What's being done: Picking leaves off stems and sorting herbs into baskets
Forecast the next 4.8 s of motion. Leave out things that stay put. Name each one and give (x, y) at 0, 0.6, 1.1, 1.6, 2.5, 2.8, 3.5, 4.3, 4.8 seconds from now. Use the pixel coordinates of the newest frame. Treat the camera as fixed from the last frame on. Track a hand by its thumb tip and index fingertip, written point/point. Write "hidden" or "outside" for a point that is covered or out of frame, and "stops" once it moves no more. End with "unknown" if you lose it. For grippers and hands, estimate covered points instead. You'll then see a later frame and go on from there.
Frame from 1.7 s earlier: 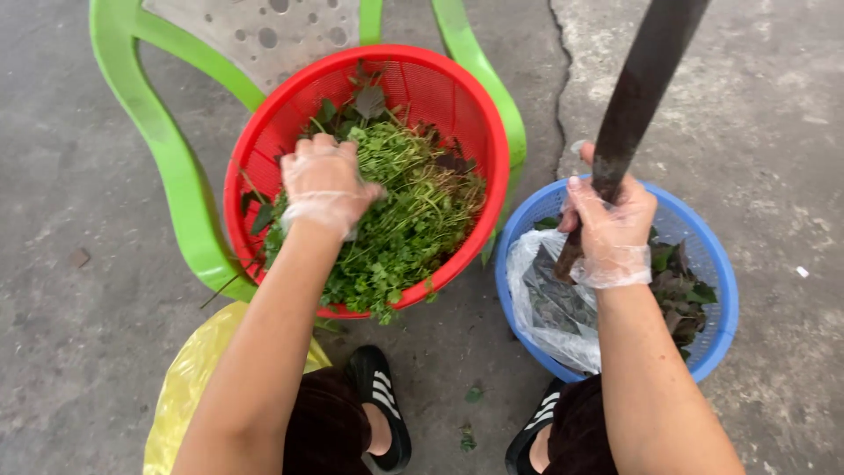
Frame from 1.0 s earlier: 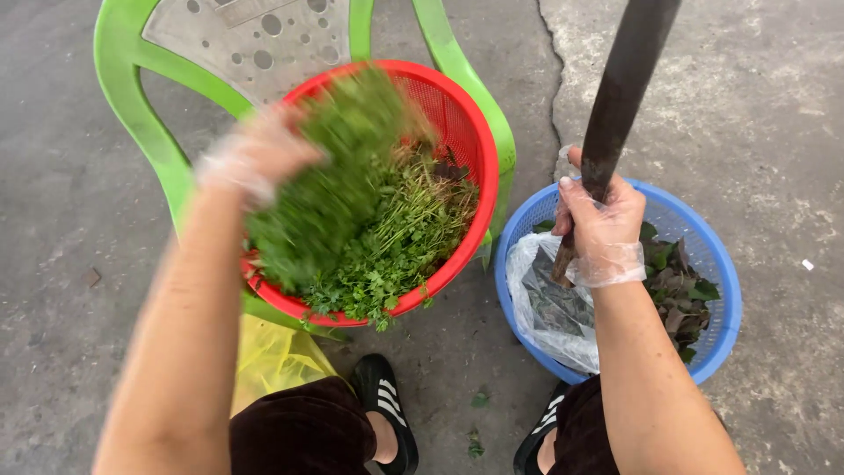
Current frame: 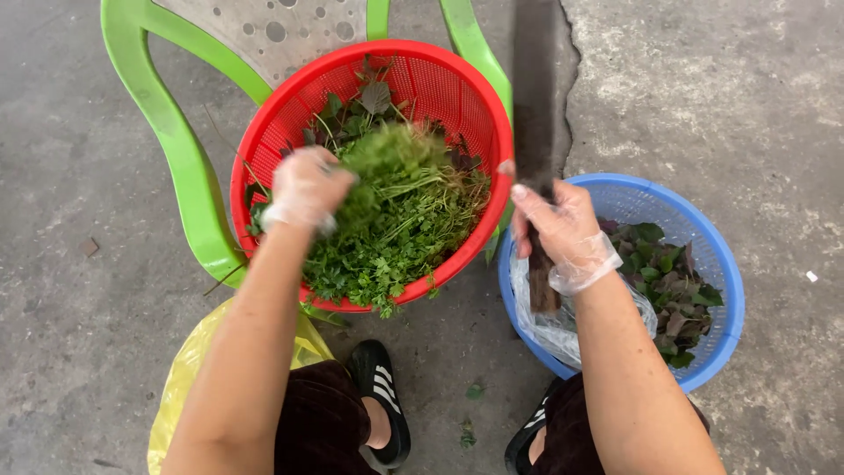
large knife with wooden handle: (534, 152) (456, 240) (459, 242) (494, 216) (450, 226) (477, 224) (506, 205) (507, 195) (480, 223)
pile of cilantro: (385, 218) (356, 217) (351, 205) (375, 209) (350, 204) (359, 217) (365, 200) (369, 183) (371, 199)
left hand: (348, 183)/(342, 173) (334, 164)/(304, 136) (345, 157)/(329, 139) (348, 143)/(340, 143) (299, 115)/(295, 119) (315, 150)/(308, 166) (413, 266)/(398, 198) (328, 123)/(308, 107) (350, 177)/(335, 147)
right hand: (516, 183)/(508, 209) (461, 232)/(458, 257) (456, 222)/(452, 240) (495, 192)/(492, 217) (448, 214)/(440, 214) (475, 216)/(467, 217) (505, 193)/(500, 199) (511, 195)/(501, 198) (484, 218)/(468, 214)

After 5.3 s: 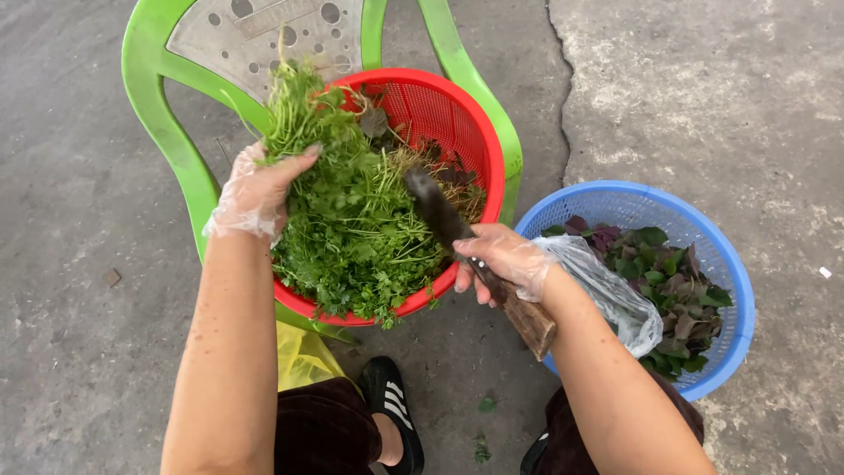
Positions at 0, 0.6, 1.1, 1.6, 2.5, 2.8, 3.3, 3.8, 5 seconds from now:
large knife with wooden handle: (471, 253) (453, 252) (457, 246) (500, 205) (513, 213) (512, 202) (512, 169) (537, 125) (524, 118)
red plastic basket: (374, 197) (374, 197) (374, 197) (374, 197) (377, 198) (378, 201) (369, 223) (367, 225) (378, 232)
pile of cilantro: (356, 211) (361, 226) (365, 224) (389, 223) (377, 232) stops
green plastic chair: (319, 119) (319, 119) (319, 119) (319, 119) (319, 119) (319, 119) (319, 119) (326, 145) (327, 140)
left hand: (324, 160)/(301, 133) (357, 177)/(342, 156) (353, 170)/(332, 153) (397, 227)/(372, 183) (286, 182)/(263, 182) (281, 204)/(257, 189) (273, 275)/(243, 262) (271, 270)/(242, 263) (280, 273)/(242, 259)
right hand: (462, 242)/(462, 240) (452, 251)/(437, 249) (453, 239)/(441, 231) (495, 198)/(489, 190) (478, 242)/(516, 202) (474, 234)/(513, 192) (498, 201)/(513, 153) (516, 150)/(540, 109) (522, 157)/(534, 127)

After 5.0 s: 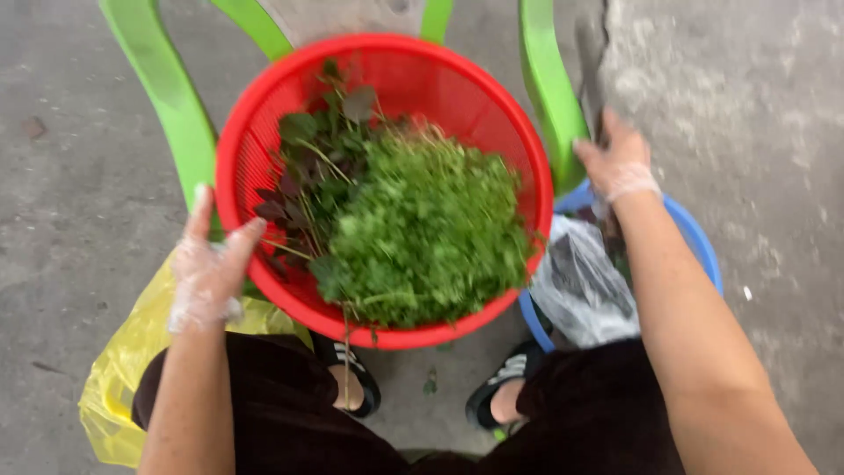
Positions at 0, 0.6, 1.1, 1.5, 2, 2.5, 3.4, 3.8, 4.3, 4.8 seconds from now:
large knife with wooden handle: (593, 112) (485, 97) (456, 96) stops
pile of cilantro: (429, 227) (429, 227) (429, 227) (437, 237) (426, 199) (430, 224) (440, 233) stops
small bunch of cilantro sprigs: hidden hidden hidden hidden hidden hidden (417, 157) (430, 186) (442, 158) (457, 149)
left hand: (267, 228)/(214, 195) (353, 182)/(341, 172) (394, 232)/(395, 214) (420, 260)/(399, 249) (464, 263)/(443, 200) (451, 323)/(432, 297) (345, 130)/(345, 126) (388, 158)/(384, 161) (410, 127)/(403, 121) (413, 116)/(403, 116)
right hand: (570, 154)/(593, 122) (507, 118)/(476, 80) (486, 118)/(500, 115) (446, 220)/(487, 175) (483, 188)/(473, 84) (465, 222)/(408, 170) (482, 227)/(476, 171) (491, 213)/(487, 131) (472, 181)/(457, 171) (504, 137)/(493, 144)

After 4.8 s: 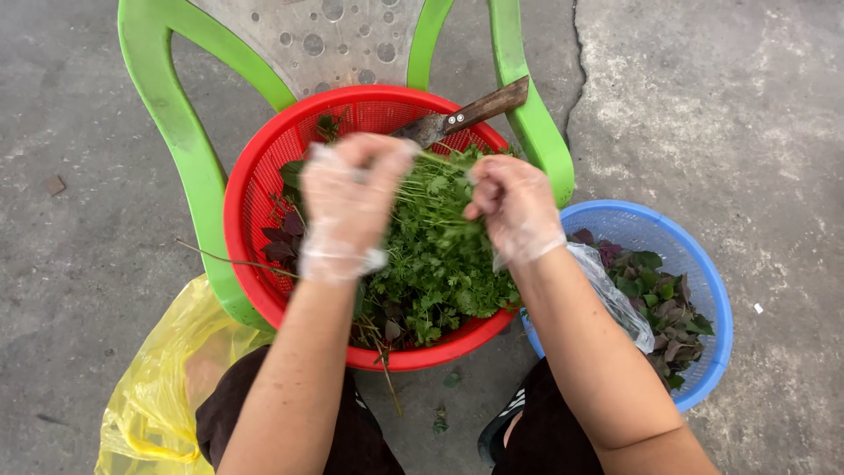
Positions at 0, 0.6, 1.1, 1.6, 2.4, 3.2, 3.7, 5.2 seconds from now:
small bunch of cilantro sprigs: (448, 172) (430, 176) (437, 191) (434, 182) (419, 189) (428, 200) (432, 201) (443, 201)
left hand: (408, 145)/(399, 145) (398, 145)/(395, 147) (409, 183)/(419, 167) (299, 169)/(313, 137) (381, 216)/(390, 163) (408, 189)/(396, 139) (400, 195)/(395, 200) (376, 171)/(384, 187)
right hand: (491, 159)/(481, 165) (436, 191)/(434, 185) (463, 177)/(464, 176) (503, 156)/(500, 166) (439, 205)/(447, 171) (460, 198)/(464, 194) (454, 186)/(465, 141) (500, 142)/(484, 144)

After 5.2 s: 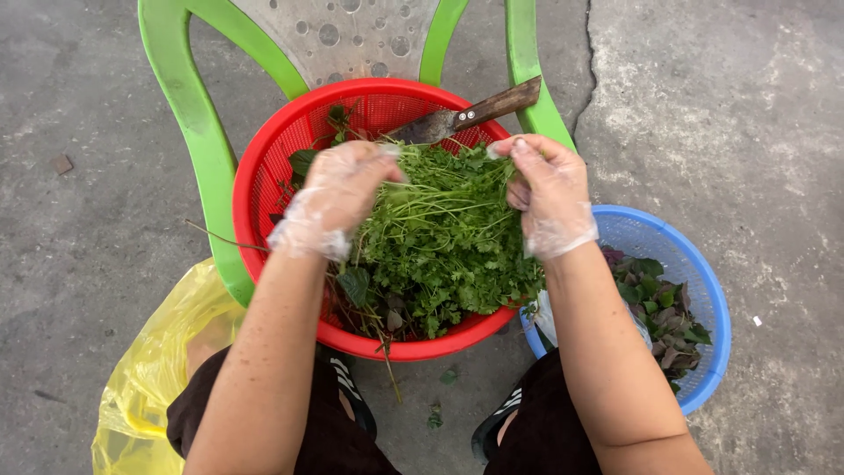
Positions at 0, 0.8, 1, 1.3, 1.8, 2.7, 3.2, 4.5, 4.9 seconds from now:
small bunch of cilantro sprigs: (455, 195) (460, 197) (457, 198) (448, 201) (433, 204) (429, 195) (443, 191) (446, 200) (460, 201)
left hand: (390, 162)/(397, 179) (387, 214)/(382, 218) (379, 207)/(379, 212) (389, 194)/(389, 189) (420, 180)/(425, 176) (380, 133)/(379, 127) (400, 143)/(399, 136) (282, 143)/(277, 130) (365, 201)/(385, 180)
right hand: (515, 140)/(499, 141) (531, 129)/(513, 143) (494, 150)/(502, 149) (464, 173)/(464, 159) (444, 190)/(432, 190) (447, 182)/(445, 158) (468, 159)/(478, 147) (508, 137)/(483, 147) (540, 133)/(500, 154)

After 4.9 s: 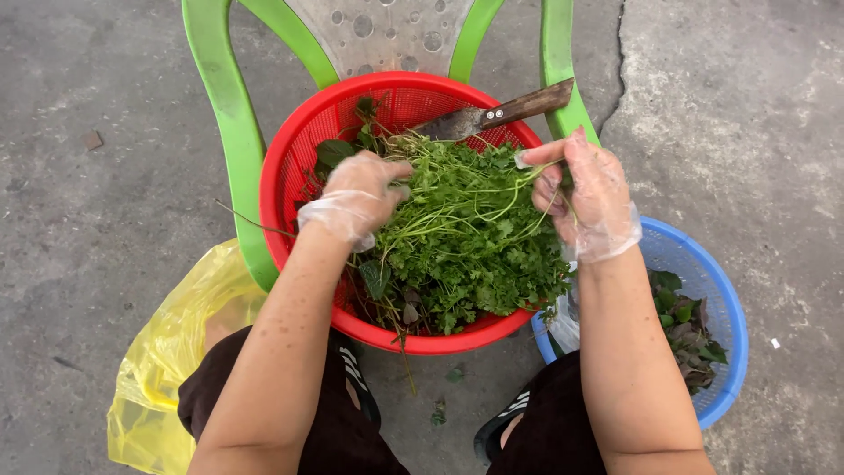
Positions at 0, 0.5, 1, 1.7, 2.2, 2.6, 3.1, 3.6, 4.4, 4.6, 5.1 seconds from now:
small bunch of cilantro sprigs: (488, 195) (503, 206) (448, 211) (448, 209) (471, 201) (483, 194) (505, 191) (509, 195) (529, 176) (520, 187) (453, 209)
left hand: (390, 190)/(411, 170) (392, 160)/(391, 166) (427, 171)/(430, 169) (438, 159)/(434, 164) (461, 163)/(459, 167) (354, 127)/(330, 93) (421, 209)/(434, 187) (382, 150)/(384, 158) (417, 221)/(413, 218) (416, 197)/(411, 192) (437, 181)/(428, 182)
right hand: (576, 131)/(532, 150) (613, 132)/(574, 171) (454, 198)/(451, 185) (465, 192)/(455, 203) (496, 166)/(490, 169) (554, 151)/(555, 149) (580, 132)/(565, 147) (607, 130)/(586, 144) (628, 132)/(614, 137) (605, 133)/(590, 140) (467, 197)/(459, 200)

